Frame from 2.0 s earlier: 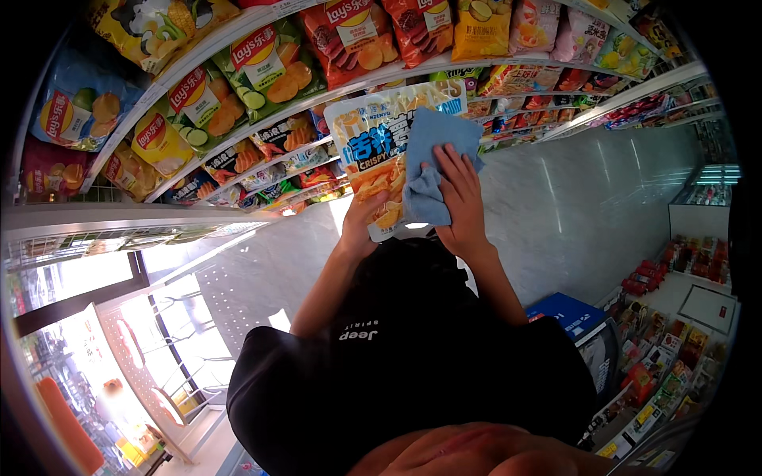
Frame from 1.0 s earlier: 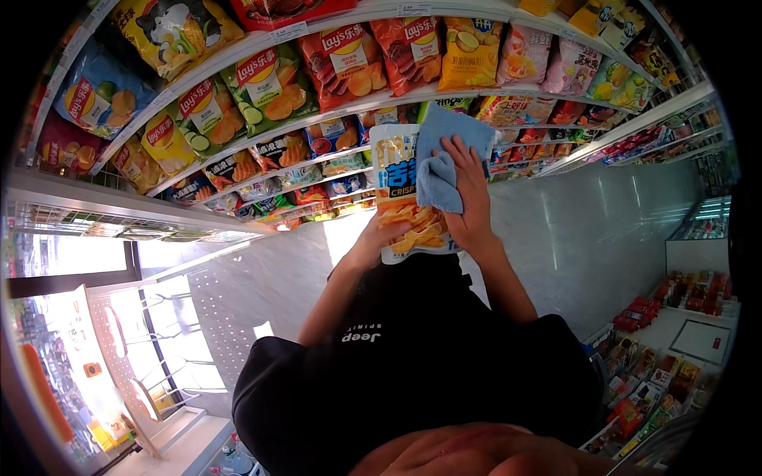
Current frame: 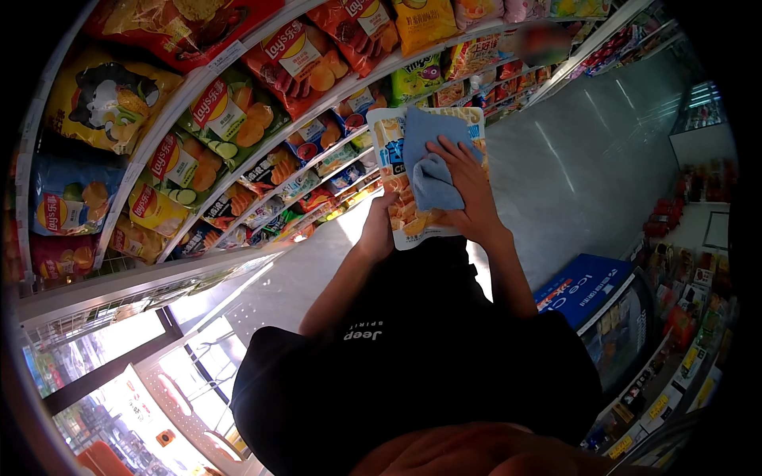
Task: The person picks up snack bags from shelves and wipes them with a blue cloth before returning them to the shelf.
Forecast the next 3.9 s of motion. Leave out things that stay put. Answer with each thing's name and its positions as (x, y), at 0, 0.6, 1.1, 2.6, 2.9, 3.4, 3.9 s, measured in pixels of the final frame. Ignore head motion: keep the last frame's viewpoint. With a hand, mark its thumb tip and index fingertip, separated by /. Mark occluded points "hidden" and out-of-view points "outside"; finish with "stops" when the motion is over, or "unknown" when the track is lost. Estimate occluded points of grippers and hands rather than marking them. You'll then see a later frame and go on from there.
white and blue crispy fries bag: (426, 176) (421, 173) (365, 154) (395, 165) (386, 162) (357, 147) (376, 133)
blue cloth: (438, 157) (409, 134) (377, 208) (416, 105) (413, 104) (417, 180) (437, 184)
left hand: (395, 193)/(417, 180) (393, 199)/(410, 179) (316, 197)/(353, 165) (361, 195)/(386, 171) (351, 198)/(373, 169) (321, 192)/(349, 160) (330, 173)/(362, 141)
right hand: (442, 195)/(432, 159) (421, 165)/(403, 129) (407, 242)/(390, 226) (430, 131)/(412, 89) (431, 131)/(408, 93) (426, 218)/(411, 189) (438, 218)/(430, 187)

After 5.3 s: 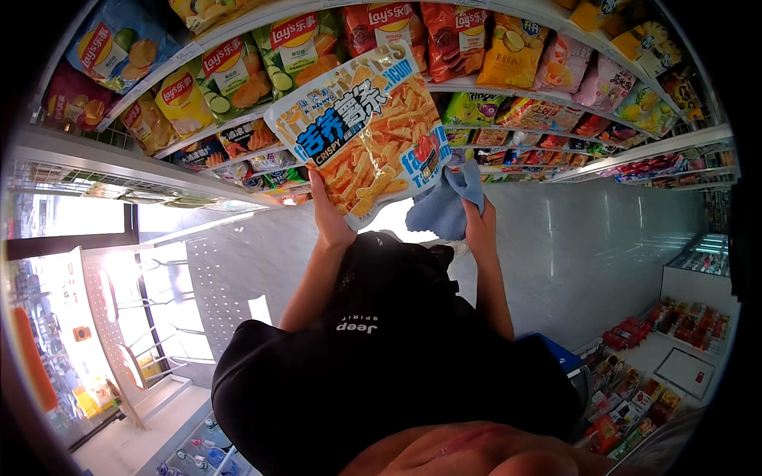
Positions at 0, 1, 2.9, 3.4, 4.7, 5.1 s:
white and blue crispy fries bag: (361, 134) (395, 142) (441, 166) (456, 194) (437, 174) (435, 178)
blue cloth: (446, 200) (469, 178) (462, 172) (419, 183) (460, 161) (395, 180)
left hand: (310, 172)/(339, 145) (352, 168)/(385, 152) (438, 220)/(420, 182) (429, 247)/(429, 212) (438, 221)/(412, 176) (414, 235)/(409, 199)
right hand: (462, 198)/(461, 184) (470, 202)/(470, 175) (455, 218)/(457, 175) (417, 228)/(413, 194) (465, 198)/(464, 157) (408, 225)/(400, 198)

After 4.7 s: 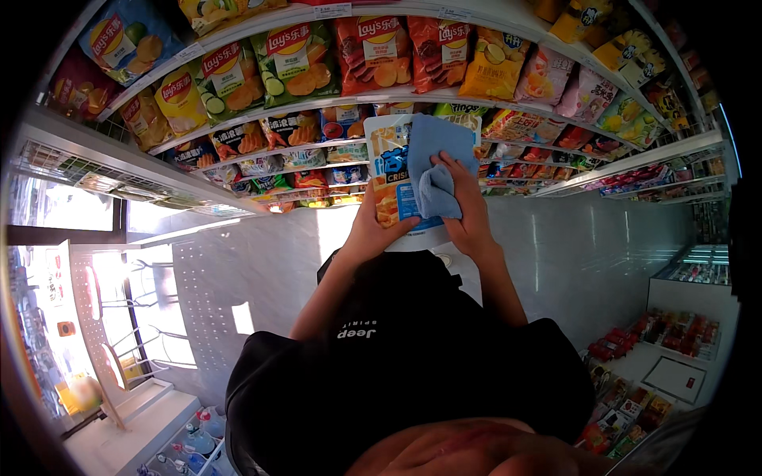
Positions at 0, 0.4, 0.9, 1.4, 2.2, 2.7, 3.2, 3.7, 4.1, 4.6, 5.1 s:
white and blue crispy fries bag: (417, 178) (415, 182) (433, 180) (404, 170) (390, 162) (409, 175) (393, 170) (394, 170) (402, 180) (379, 174) (405, 155)
blue cloth: (438, 164) (376, 182) (402, 190) (377, 222) (403, 196) (432, 194) (415, 179) (400, 186) (438, 146) (419, 177) (401, 203)
left hand: (417, 222)/(393, 180) (394, 237)/(389, 202) (400, 222)/(408, 193) (355, 181)/(386, 179) (362, 175)/(386, 174) (376, 174)/(396, 182) (354, 176)/(377, 178) (364, 187)/(380, 183) (386, 195)/(394, 191) (354, 187)/(366, 185) (376, 176)/(391, 173)
right hand: (443, 200)/(441, 160) (387, 225)/(380, 199) (400, 223)/(397, 194) (388, 257)/(382, 239) (426, 220)/(408, 191) (445, 224)/(442, 191) (422, 212)/(418, 182) (409, 222)/(403, 197) (445, 174)/(442, 142) (425, 206)/(426, 174) (396, 241)/(398, 215)

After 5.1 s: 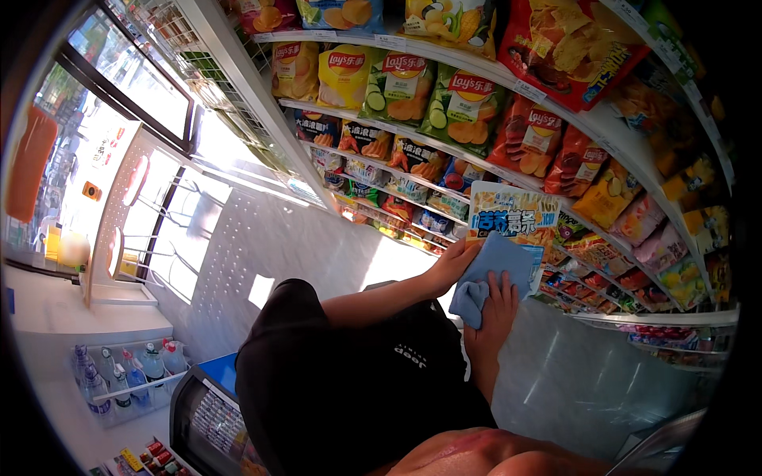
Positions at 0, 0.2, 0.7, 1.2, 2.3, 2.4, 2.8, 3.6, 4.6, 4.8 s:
white and blue crispy fries bag: (508, 238) (508, 239) (513, 246) (550, 232) (600, 298) (594, 298) (606, 261) (626, 85) stops
blue cloth: (491, 277) (488, 281) (539, 279) (548, 287) hidden hidden (584, 325) (579, 339) stops
left hand: (479, 243)/(488, 247) (479, 241)/(488, 245) (486, 247)/(493, 249) (516, 242)/(520, 239) (574, 313)/(568, 269) (573, 318)/(563, 273) (583, 284)/(564, 236) (619, 113)/(583, 56) (606, 117)/(578, 58) (606, 115)/(576, 56)
right hand: (471, 306)/(483, 286) (466, 309)/(478, 287) (531, 303)/(543, 281) (537, 314)/(545, 292) (582, 319)/(574, 302) (583, 321)/(573, 304) (605, 327)/(594, 309) (595, 345)/(589, 327) (594, 339)/(587, 322) (593, 339)/(586, 323)

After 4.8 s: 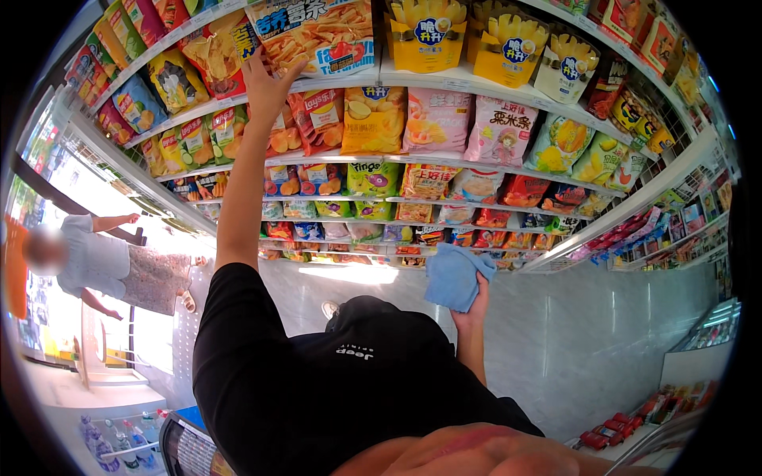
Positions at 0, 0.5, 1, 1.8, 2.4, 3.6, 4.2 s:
blue cloth: (458, 276) (454, 275) (455, 272) (397, 240) (302, 214) (292, 262) (265, 291)
golden yellow Lay's chip bag: (154, 156) (154, 156) (154, 156) (154, 156) (154, 156) (150, 158) (158, 214)
left hand: (303, 64)/(259, 48) (305, 65)/(270, 49) (369, 99)/(364, 83) (292, 286)/(293, 285) (168, 170)/(157, 169) (165, 165)/(148, 165) (164, 229)/(164, 217)
right hand: (480, 273)/(466, 259) (476, 271)/(464, 258) (477, 267)/(463, 256) (418, 233)/(409, 226) (314, 199)/(315, 198) (304, 258)/(307, 247) (273, 289)/(276, 281)

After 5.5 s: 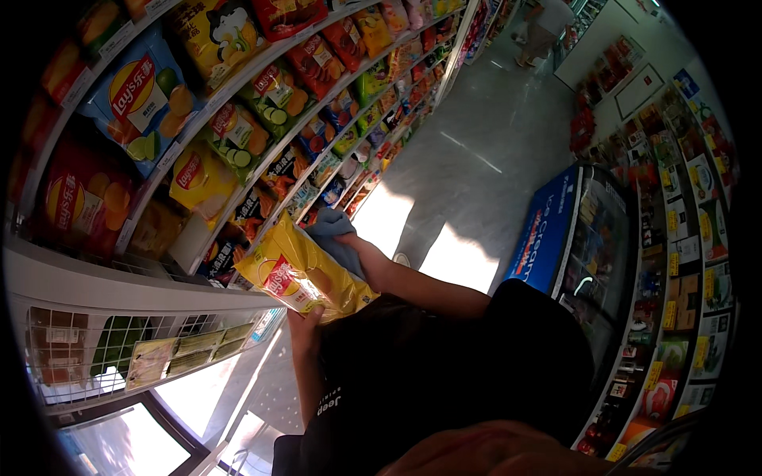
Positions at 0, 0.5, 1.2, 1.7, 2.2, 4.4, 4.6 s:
blue cloth: (333, 236) (374, 229) (321, 256) (300, 261) (289, 266) (328, 230) (317, 261)
golden yellow Lay's chip bag: (304, 276) (317, 274) (281, 251) (278, 277) (282, 298) (321, 277) (316, 280)
left hand: (320, 309)/(306, 285) (325, 314)/(313, 284) (315, 279)/(304, 263) (302, 299)/(287, 281) (303, 303)/(285, 287) (335, 285)/(309, 261) (335, 287)/(302, 263)
right hand: (339, 234)/(319, 242) (399, 212)/(379, 210) (339, 295)/(319, 267) (323, 298)/(302, 269) (317, 293)/(291, 270) (336, 249)/(323, 222) (331, 282)/(310, 258)

